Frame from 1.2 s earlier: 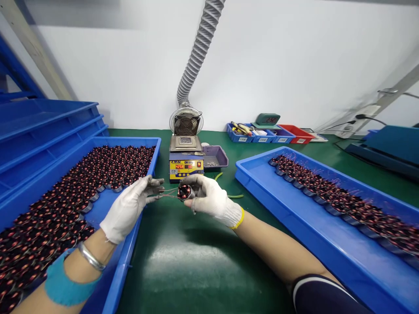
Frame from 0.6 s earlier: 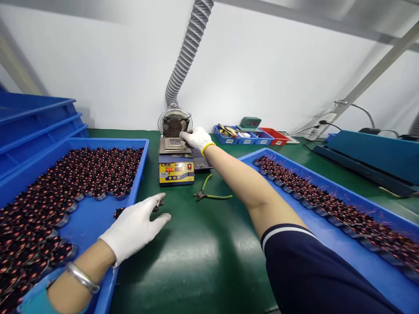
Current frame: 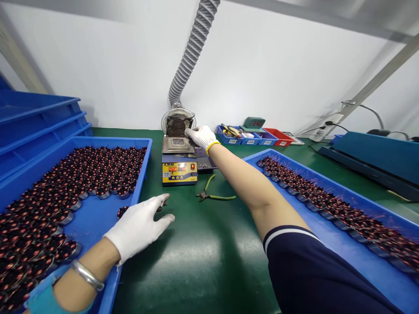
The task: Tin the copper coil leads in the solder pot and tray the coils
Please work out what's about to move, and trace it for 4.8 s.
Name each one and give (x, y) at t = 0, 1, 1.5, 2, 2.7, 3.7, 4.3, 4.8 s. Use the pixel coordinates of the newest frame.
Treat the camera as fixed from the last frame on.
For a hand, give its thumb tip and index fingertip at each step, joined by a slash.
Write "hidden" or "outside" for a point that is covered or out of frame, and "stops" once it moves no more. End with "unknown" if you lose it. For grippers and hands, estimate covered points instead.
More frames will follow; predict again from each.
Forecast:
copper coil with wire leads: (191, 134) (231, 151) (265, 164) hidden hidden hidden hidden hidden
copper coil with wire leads: hidden hidden hidden (82, 185) (119, 193) (161, 211) (165, 200) (187, 123)
right hand: (184, 130)/(189, 138) (229, 151)/(229, 145) (259, 166)/(267, 163) (254, 152)/(271, 151) (147, 215)/(153, 184) (175, 206)/(156, 210) (173, 200)/(159, 194) (183, 116)/(186, 123)

